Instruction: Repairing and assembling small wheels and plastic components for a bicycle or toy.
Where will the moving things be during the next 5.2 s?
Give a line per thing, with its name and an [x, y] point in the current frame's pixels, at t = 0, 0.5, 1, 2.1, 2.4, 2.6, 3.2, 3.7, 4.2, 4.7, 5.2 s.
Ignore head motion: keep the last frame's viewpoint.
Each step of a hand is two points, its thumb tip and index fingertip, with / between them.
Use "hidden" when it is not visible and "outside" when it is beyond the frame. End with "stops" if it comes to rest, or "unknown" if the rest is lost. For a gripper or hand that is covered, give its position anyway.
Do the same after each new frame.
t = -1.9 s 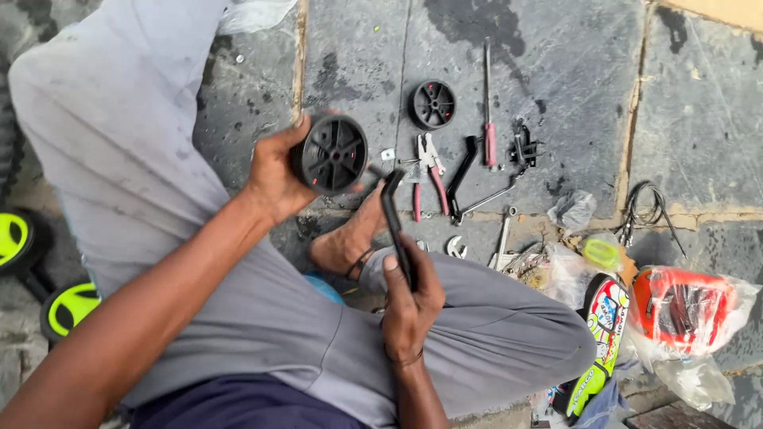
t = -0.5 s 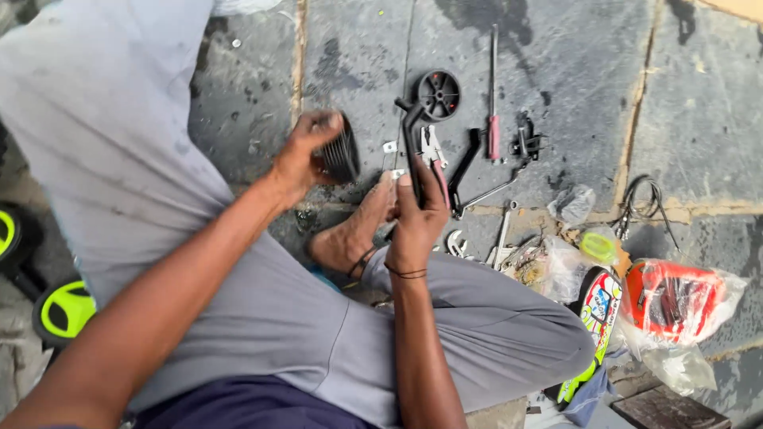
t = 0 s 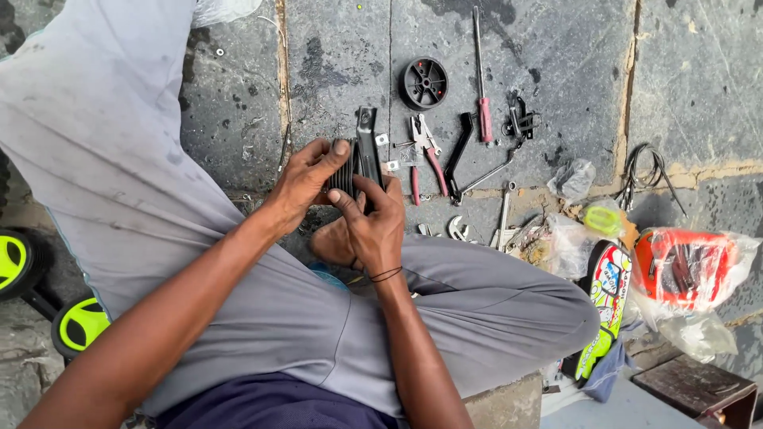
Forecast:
black plastic training wheel: [343, 170] [366, 181] [349, 122] [332, 124] [331, 109] [399, 95] [321, 117] [336, 143] [332, 127] stops
black metal wheel bracket: [370, 153] [376, 147] [371, 110] [363, 171] [356, 164] [402, 184] [285, 203] [301, 183] [316, 165] stops
orange hub cap: hidden [341, 177] [294, 149] [285, 180] stops
small clear hardware bag: hidden hidden hidden hidden hidden hidden hidden hidden [372, 194] [363, 205] [358, 206]
left hand: [339, 145]/[345, 159] [346, 179]/[332, 166] [288, 137]/[279, 131] [316, 116]/[330, 106] [322, 115]/[333, 101] [302, 131]/[261, 85] [333, 139]/[325, 140] [339, 148]/[311, 128] [364, 194]/[365, 194] [366, 210]/[370, 209] [363, 213]/[363, 214]
right hand: [340, 193]/[356, 176] [375, 190]/[372, 185] [343, 153]/[355, 142] [361, 194]/[382, 175] [363, 190]/[372, 172] [416, 180]/[388, 172] [414, 151]/[421, 141] [422, 160]/[425, 162] [381, 204]/[386, 179] [387, 211]/[398, 181] [383, 207]/[385, 187]

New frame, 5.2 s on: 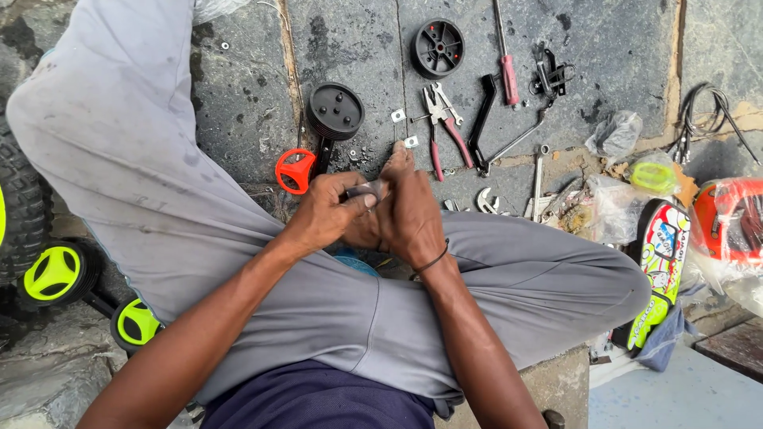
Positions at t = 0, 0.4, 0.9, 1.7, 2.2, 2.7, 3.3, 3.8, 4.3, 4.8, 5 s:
small clear hardware bag: [367, 192] [365, 188] [362, 198] [368, 189] [359, 175] [326, 159] [320, 168] [317, 169] [318, 174] [324, 183] [326, 187]
left hand: [374, 199]/[375, 200] [372, 197]/[374, 198] [369, 203]/[365, 207] [372, 192]/[373, 194] [354, 172]/[353, 176] [339, 165]/[336, 168] [328, 165]/[320, 172] [332, 167]/[325, 164] [343, 177]/[336, 175] [348, 185]/[338, 182] [344, 181]/[338, 175]
right hand: [394, 191]/[393, 170] [386, 202]/[388, 165] [426, 170]/[430, 148] [388, 188]/[387, 183] [371, 176]/[366, 165] [351, 166]/[354, 158] [352, 165]/[347, 157] [346, 167]/[338, 161] [352, 164]/[335, 162] [358, 155]/[328, 165] [355, 156]/[325, 164]

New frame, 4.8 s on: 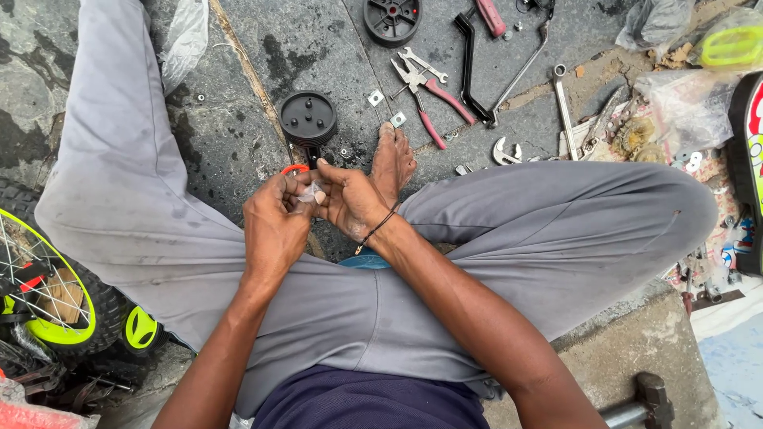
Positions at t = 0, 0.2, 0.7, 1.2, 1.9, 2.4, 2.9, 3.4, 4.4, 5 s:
black plastic training wheel: [308, 118] [308, 118] [308, 118] [304, 118] [289, 112] [294, 207] [323, 185] [295, 135] stops
black metal wheel bracket: [314, 156] [314, 156] [314, 156] [313, 180] [269, 236] [252, 326] [233, 277] [279, 256] [290, 213] [291, 213]
small clear hardware bag: [310, 194] [312, 197] [290, 186] [216, 145] stops
metal cotter pin: hidden [325, 193] [326, 186] hidden hidden [312, 205] hidden hidden hidden hidden
left hand: [312, 192]/[304, 192] [304, 190]/[298, 186] [276, 185]/[283, 173] [302, 125]/[301, 134] [291, 140]/[291, 117] [294, 239]/[307, 216] [335, 235]/[309, 194] [318, 170]/[305, 154] [292, 149]/[305, 148] [297, 151]/[310, 150]
right hand: [323, 158]/[298, 178] [322, 159]/[298, 177] [323, 155]/[305, 174] [420, 81]/[405, 91] [348, 77]/[341, 67] [337, 194]/[323, 183] [376, 133]/[359, 132] [423, 92]/[421, 86] [454, 94]/[453, 99] [449, 87]/[445, 93]

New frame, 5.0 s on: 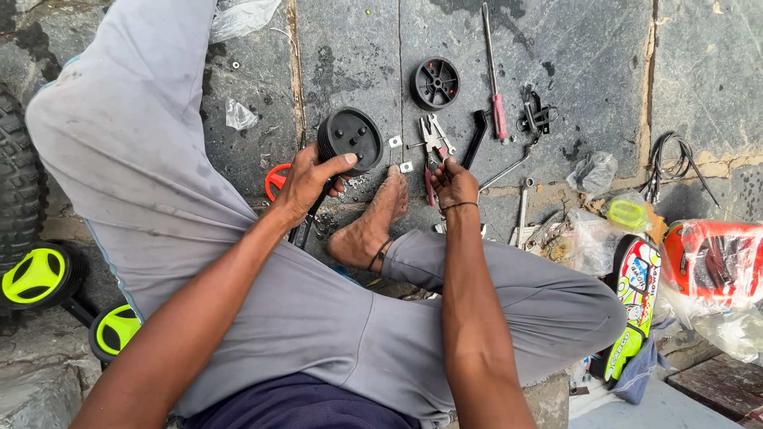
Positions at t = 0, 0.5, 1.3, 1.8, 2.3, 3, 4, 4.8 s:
black plastic training wheel: [351, 141] [367, 153] [368, 161] [370, 166] [361, 167] [365, 178] [370, 199] [370, 214]
black metal wheel bracket: [311, 210] hidden hidden hidden hidden [272, 207] [275, 196] [288, 213]
small metal washer: hidden [377, 154] [376, 165] [370, 167] [364, 169] [370, 182] [372, 205] [369, 218]
left hand: [350, 158]/[350, 160] [363, 179]/[361, 165] [366, 188]/[358, 169] [367, 194]/[359, 173] [357, 178]/[358, 166] [361, 188]/[358, 170] [360, 210]/[359, 191] [359, 223]/[365, 204]
right hand: [452, 156]/[446, 159] [378, 154]/[377, 153] [379, 166]/[383, 160] [381, 173]/[386, 166] [402, 180]/[395, 160] [379, 181]/[388, 186] [382, 206]/[399, 175] [379, 222]/[404, 211]

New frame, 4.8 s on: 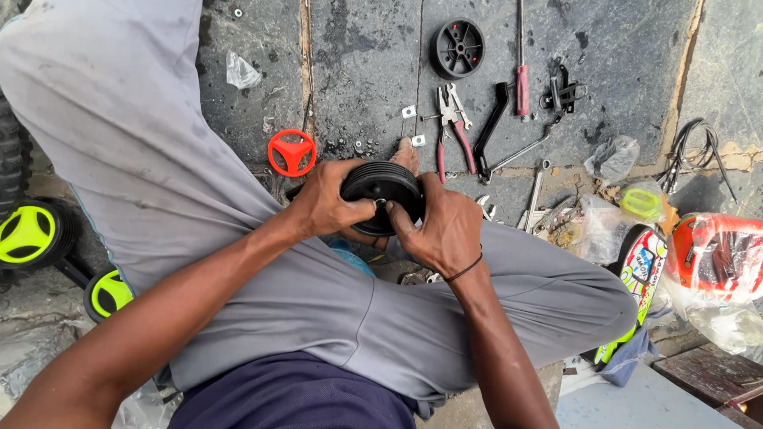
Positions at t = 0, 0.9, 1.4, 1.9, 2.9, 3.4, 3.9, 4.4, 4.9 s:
black plastic training wheel: [381, 198] [361, 232] [361, 226] [354, 227] [350, 224] [347, 219] [347, 223] [309, 200] [282, 201]
pink-handled pliers: [449, 125] [449, 125] [449, 125] [449, 125] [449, 125] [449, 125] [449, 125] [437, 118] [445, 102]
small metal washer: [380, 203] [370, 233] [364, 227] hidden hidden hidden hidden hidden [285, 203]
metal cotter pin: hidden hidden hidden hidden hidden hidden hidden [318, 198] [296, 204]
left hand: [369, 208]/[376, 186] [358, 212]/[363, 219] [349, 233]/[330, 240] [349, 231]/[324, 246] [351, 227]/[319, 246] [346, 220]/[315, 241] [348, 224]/[316, 244] [305, 198]/[309, 189] [262, 194]/[273, 198]
right hand: [391, 207]/[418, 197] [414, 223]/[392, 216] [397, 233]/[395, 218] [378, 231]/[380, 224] [364, 223]/[366, 214] [363, 225]/[364, 210] [359, 224]/[358, 210] [455, 120]/[460, 118] [452, 109]/[454, 114]

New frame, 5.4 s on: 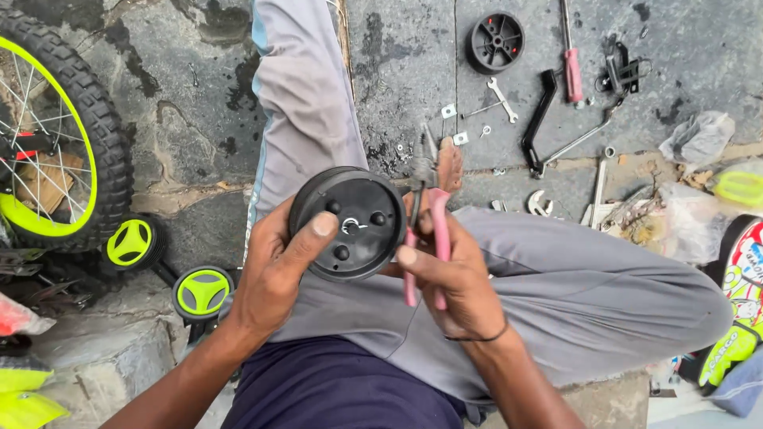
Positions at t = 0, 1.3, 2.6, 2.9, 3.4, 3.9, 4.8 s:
pink-handled pliers: [427, 191] [426, 279] [425, 278] [423, 286] [432, 268] [435, 272] [418, 302]
left hand: [324, 223]/[343, 205] [351, 245]/[329, 218] [353, 243]/[333, 214] [352, 245]/[333, 214] [347, 237]/[323, 206] [346, 234]/[325, 205] [347, 243]/[339, 204]
right hand: [407, 252]/[423, 223] [436, 337]/[414, 323] [429, 337]/[417, 331] [423, 338]/[420, 349] [429, 316]/[412, 315] [432, 320]/[415, 298] [430, 416]/[381, 360]

